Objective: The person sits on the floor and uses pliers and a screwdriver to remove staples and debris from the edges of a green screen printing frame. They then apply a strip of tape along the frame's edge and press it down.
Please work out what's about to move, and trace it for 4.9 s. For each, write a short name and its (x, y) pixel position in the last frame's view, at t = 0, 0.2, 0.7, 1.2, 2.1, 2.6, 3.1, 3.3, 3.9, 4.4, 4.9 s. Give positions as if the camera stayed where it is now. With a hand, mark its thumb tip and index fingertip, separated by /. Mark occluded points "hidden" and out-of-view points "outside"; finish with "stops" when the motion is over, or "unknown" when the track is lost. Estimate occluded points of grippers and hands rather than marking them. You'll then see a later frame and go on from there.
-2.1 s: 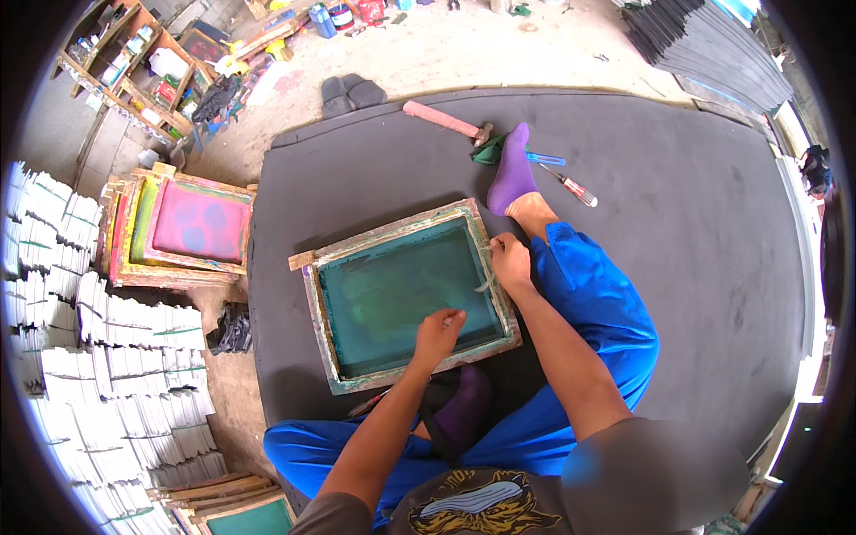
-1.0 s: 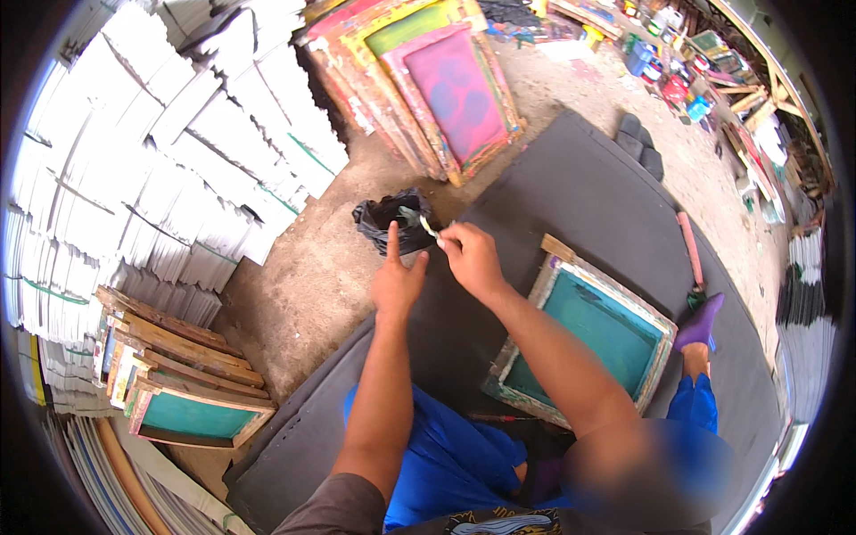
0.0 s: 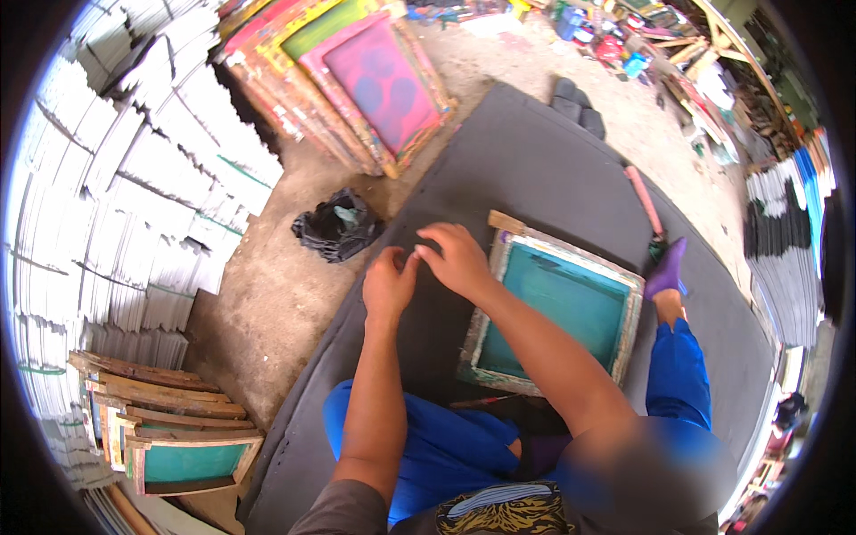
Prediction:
green screen printing frame: (555, 318) (555, 318) (541, 296) (530, 265) (545, 253) stops
left hand: (420, 258)/(400, 254) (474, 319)/(449, 316) (454, 300)/(433, 286) (506, 336)/(458, 314) (492, 326)/(475, 297) (494, 326)/(477, 300) (501, 310)/(478, 298) (499, 311)/(477, 298) stops
right hand: (422, 251)/(424, 234) (541, 301)/(551, 283) (598, 337)/(619, 323) (574, 328)/(589, 309) (523, 351)/(536, 338) (525, 337)/(533, 338) (538, 334)/(542, 334) (543, 333)/(546, 333) (588, 321)/(589, 318) (598, 299)/(596, 303) (663, 271)/(659, 273)

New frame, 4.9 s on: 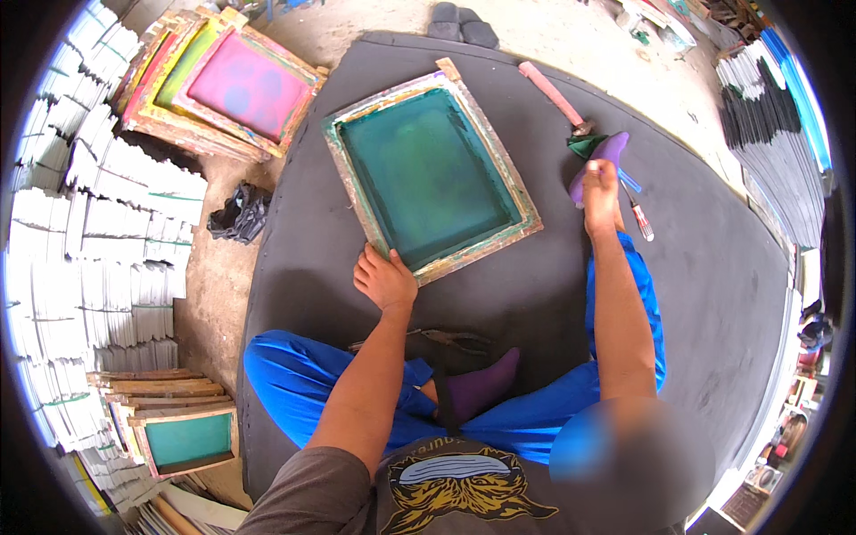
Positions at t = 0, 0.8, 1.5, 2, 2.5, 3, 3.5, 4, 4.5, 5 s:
green screen printing frame: (429, 178) (431, 177) (446, 185) stops
small green tape strip: hidden hidden hidden (478, 274) (509, 267) (516, 263) hidden hidden hidden hidden
left hand: (392, 253)/(365, 245) (391, 254)/(364, 245) (396, 254)/(371, 242) (466, 282)/(455, 262) stops
right hand: (581, 165)/(580, 168) (491, 242)/(493, 239) (485, 271)/(494, 258) (478, 279)/(485, 263) (496, 275)/(510, 257) (515, 264)/(523, 269) (506, 245)/(519, 253) (506, 251)/(516, 254) (523, 261)/(532, 267) (507, 255)/(514, 252)

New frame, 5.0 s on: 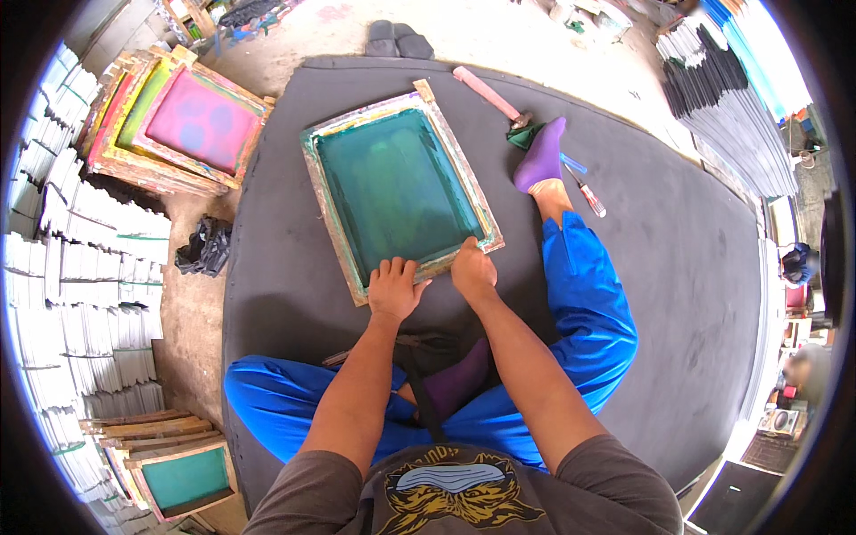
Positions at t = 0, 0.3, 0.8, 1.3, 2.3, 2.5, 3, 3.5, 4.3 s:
small green tape strip: hidden hidden hidden (489, 248) (452, 274) (458, 272) (435, 274) (262, 263) hidden
left hand: (427, 280)/(413, 266) (426, 280)/(411, 266) (423, 281)/(410, 267) (421, 281)/(408, 268) (421, 284)/(417, 264) (428, 281)/(425, 262) (408, 287)/(405, 273) (240, 254)/(217, 245) (237, 250)/(219, 247)
right hand: (464, 253)/(471, 249) (469, 255)/(476, 252) (472, 245)/(486, 253) (487, 248)/(492, 255) (444, 271)/(446, 265) (452, 270)/(452, 257) (421, 268)/(427, 269) (230, 231)/(237, 242) (197, 240)/(203, 233)

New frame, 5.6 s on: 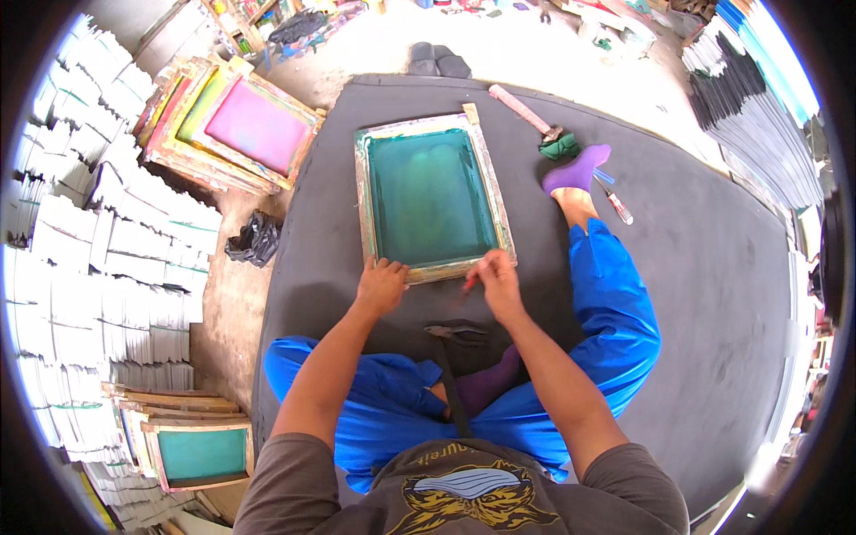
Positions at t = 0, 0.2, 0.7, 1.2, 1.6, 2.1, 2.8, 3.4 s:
green screen printing frame: (431, 198) (418, 206) (409, 215) stops
thin red-handled screwdriver: (469, 282) (485, 266) (520, 230) (501, 246) (487, 260) (468, 276) (452, 280) (474, 262)
left hand: (407, 288)/(405, 271) (374, 290)/(376, 270) (382, 294)/(373, 300) (357, 260)/(337, 252) (358, 269)/(328, 255) (429, 294)/(423, 271) (437, 296)/(438, 275) (414, 277)/(400, 254)
right hand: (477, 264)/(477, 267) (494, 243)/(498, 237) (484, 271)/(470, 240) (422, 299)/(433, 266) (453, 286)/(458, 257) (476, 286)/(474, 271) (461, 295)/(458, 275) (457, 272)/(482, 268)

